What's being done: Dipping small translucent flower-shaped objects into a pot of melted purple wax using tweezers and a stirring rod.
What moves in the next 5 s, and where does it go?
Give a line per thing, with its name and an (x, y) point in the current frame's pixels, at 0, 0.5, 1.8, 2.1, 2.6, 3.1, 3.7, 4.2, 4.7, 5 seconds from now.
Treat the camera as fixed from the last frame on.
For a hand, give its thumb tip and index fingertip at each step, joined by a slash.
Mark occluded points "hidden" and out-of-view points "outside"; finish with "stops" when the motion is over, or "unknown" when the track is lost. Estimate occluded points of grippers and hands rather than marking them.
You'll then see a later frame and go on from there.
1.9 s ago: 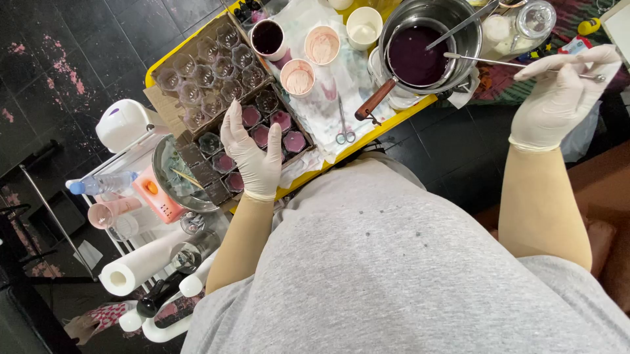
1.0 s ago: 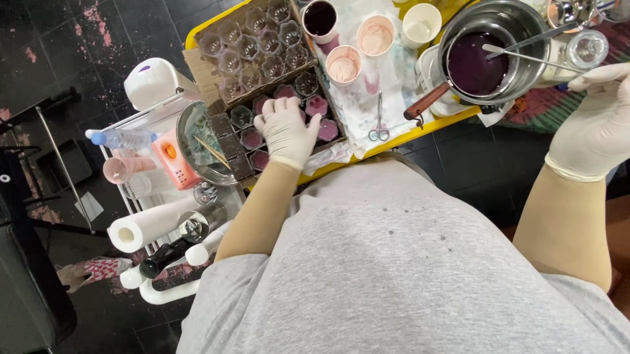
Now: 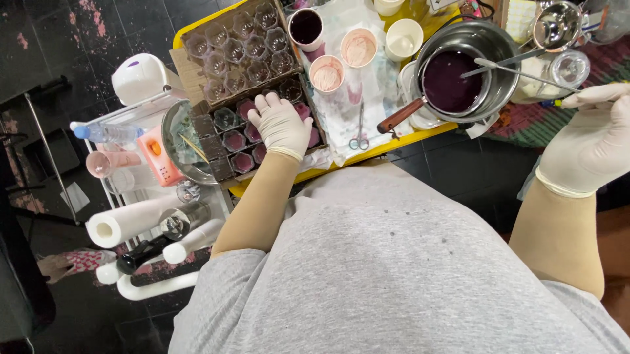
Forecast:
thin metal stirring rod with ball end: (559, 85) (539, 72) (548, 54) (539, 55) (528, 65) (484, 97) (478, 105) (425, 112) (420, 128) (425, 136)
small clear flower-shaped cup with pink wax: (301, 110) (301, 110) (291, 118) (291, 121) (317, 128) (378, 116) (419, 120) (397, 137) (398, 123) (408, 118)
left hand: (310, 121)/(282, 108) (294, 126)/(268, 114) (297, 125)/(271, 116) (297, 127)/(271, 115) (320, 128)/(299, 111) (381, 129)/(364, 91) (411, 139)/(404, 88) (405, 143)/(399, 99) (410, 138)/(400, 88) (412, 135)/(401, 86)
right hand: (623, 108)/(584, 114) (604, 73)/(608, 59) (611, 58)/(615, 44) (604, 57)/(608, 41) (585, 55)/(594, 46) (528, 97)/(551, 75) (490, 105)/(518, 91) (418, 107)/(433, 106) (410, 125)/(411, 131) (424, 134)/(418, 137)

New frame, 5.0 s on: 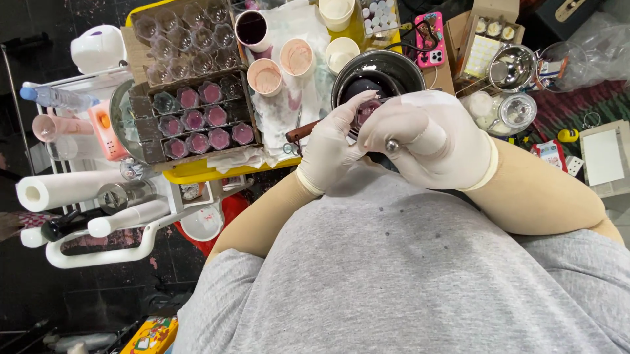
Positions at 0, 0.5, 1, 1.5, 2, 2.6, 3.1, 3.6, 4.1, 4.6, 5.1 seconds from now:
thin metal stirring rod with ball end: (386, 138) (406, 136) (419, 142) (433, 119) (437, 114) (415, 92) (423, 84) (433, 86) (434, 99) (435, 101) (435, 109)
left hand: (378, 141)/(372, 91) (376, 139)/(367, 93) (377, 142)/(371, 94) (378, 141)/(374, 94) (379, 142)/(374, 94) (374, 141)/(371, 95) (378, 137)/(370, 95) (381, 137)/(372, 93) (380, 132)/(369, 86) (382, 129)/(368, 83) (383, 126)/(368, 81)
right hand: (386, 136)/(379, 136) (406, 142)/(418, 141) (429, 147)/(437, 160) (447, 122)/(455, 122) (433, 122)/(453, 131) (416, 90)/(430, 77) (427, 78)/(449, 67) (443, 81)/(471, 67) (445, 97)/(471, 80) (448, 99)/(478, 81) (445, 110)/(465, 95)

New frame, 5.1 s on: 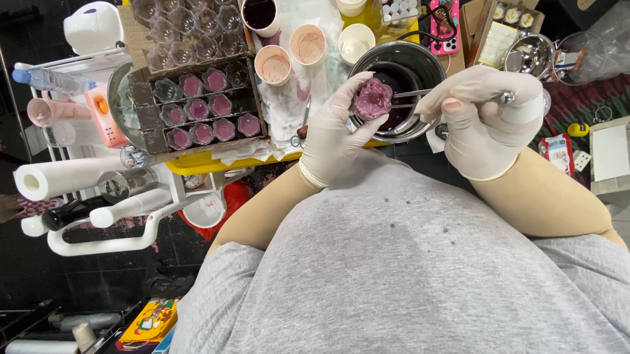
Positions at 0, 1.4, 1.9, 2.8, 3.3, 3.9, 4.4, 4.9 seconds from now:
thin metal stirring rod with ball end: (439, 102) (452, 94) (446, 102) (451, 88) (431, 93) (427, 109) (444, 106) (432, 115)
small clear flower-shaped cup with pink wax: (372, 99) (365, 104) (364, 104) (354, 91) (354, 91) (361, 92) (369, 98) (371, 97)
left hand: (384, 119)/(370, 72) (378, 121)/(363, 70) (372, 123)/(359, 67) (349, 114)/(361, 60) (350, 115)/(364, 59) (356, 115)/(370, 61) (362, 121)/(378, 70) (362, 115)/(379, 65)
right hand: (449, 104)/(471, 88) (467, 87)/(480, 86) (452, 96)/(471, 95) (485, 83)/(495, 86) (467, 87)/(472, 91) (456, 106)/(463, 111) (478, 103)/(481, 107) (465, 112)/(468, 117)

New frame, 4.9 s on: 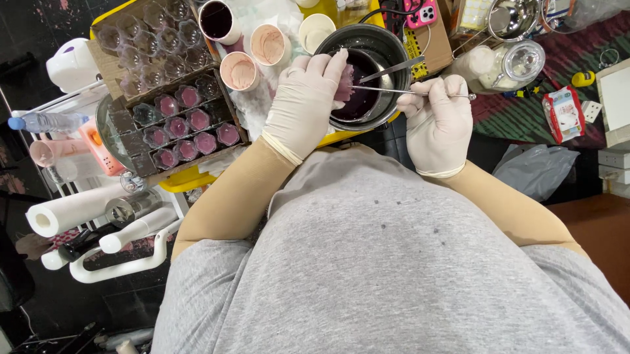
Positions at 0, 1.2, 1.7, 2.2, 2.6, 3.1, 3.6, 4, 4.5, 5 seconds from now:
thin metal stirring rod with ball end: (408, 92) (406, 98) (424, 93) (425, 92) (423, 76) (420, 81) (418, 70) (419, 75) (417, 81) (422, 77)
left hand: (337, 104)/(343, 50) (337, 107)/(337, 57) (328, 103)/(339, 58) (329, 108)/(338, 64) (333, 109)/(342, 65) (331, 108)/(340, 63) (330, 104)/(346, 62) (333, 105)/(346, 62) (325, 104)/(349, 62) (320, 104)/(352, 60)
right hand: (442, 83)/(446, 88) (426, 92)/(438, 97) (453, 86)/(460, 95) (450, 92)/(468, 90) (448, 68)/(460, 73) (451, 69)/(460, 74) (447, 60)/(455, 64) (450, 61)/(456, 64) (449, 68)/(454, 71) (456, 65)/(463, 70)

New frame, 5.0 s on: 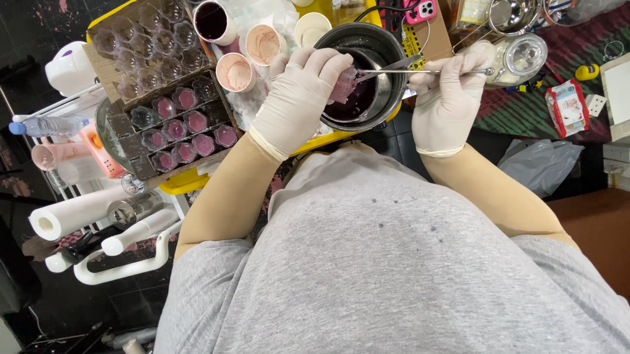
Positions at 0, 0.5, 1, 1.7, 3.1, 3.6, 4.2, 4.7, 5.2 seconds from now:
thin metal stirring rod with ball end: (419, 72) (418, 81) (404, 75) (405, 90) (406, 94) (419, 83) (404, 88) (371, 90) (360, 99)
small clear flower-shaped cup with pink wax: (343, 85) (340, 82) (339, 79) (338, 75) (334, 76) (327, 75) (326, 76) (325, 78) (320, 74)
left hand: (317, 103)/(347, 57) (322, 84)/(342, 54) (324, 81)/(340, 47) (318, 83)/(335, 44) (327, 100)/(328, 52) (320, 99)/(318, 50) (320, 102)/(323, 52) (303, 97)/(327, 52) (296, 90)/(322, 44)
right hand: (454, 59)/(461, 63) (452, 65)/(457, 71) (447, 68)/(447, 71) (441, 79)/(442, 85) (434, 86)/(441, 94) (451, 76)/(458, 82) (409, 85)/(427, 78) (369, 93)/(372, 95) (349, 90)/(354, 85)

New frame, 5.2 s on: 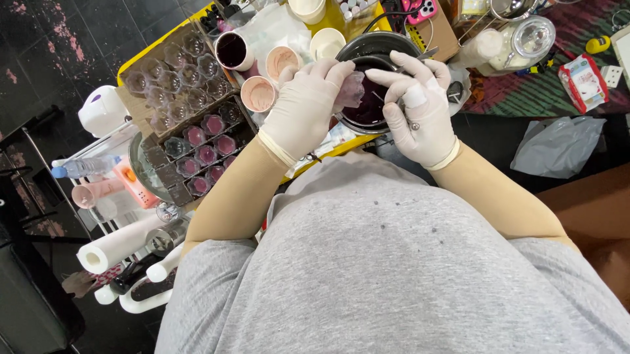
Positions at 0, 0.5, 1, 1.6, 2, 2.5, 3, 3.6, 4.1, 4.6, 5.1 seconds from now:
thin metal stirring rod with ball end: (394, 109) (387, 111) (397, 101) (412, 96) (417, 94) (429, 83) (422, 88) (412, 67) (401, 30) (410, 27) (400, 38)
small clear flower-shaped cup with pink wax: (349, 90) (346, 91) (338, 88) (336, 88) (334, 89) (324, 86) (324, 88) (322, 88) (319, 91) (322, 86) (325, 86)
left hand: (327, 109)/(349, 63) (331, 111)/(346, 65) (335, 110)/(342, 65) (336, 111)/(342, 68) (336, 112)/(339, 65) (333, 114)/(333, 70) (337, 115)/(332, 71) (334, 113)/(326, 70) (331, 114)/(323, 75) (334, 106)/(326, 69) (337, 109)/(331, 68)
right hand: (382, 102)/(386, 97) (376, 108)/(382, 99) (389, 102)/(398, 95) (415, 94)/(420, 86) (431, 90)/(433, 83) (459, 73)/(466, 68) (439, 77)/(444, 68) (431, 57)/(448, 45) (412, 9)/(415, 14) outside/(415, 2) (416, 46)/(432, 29)

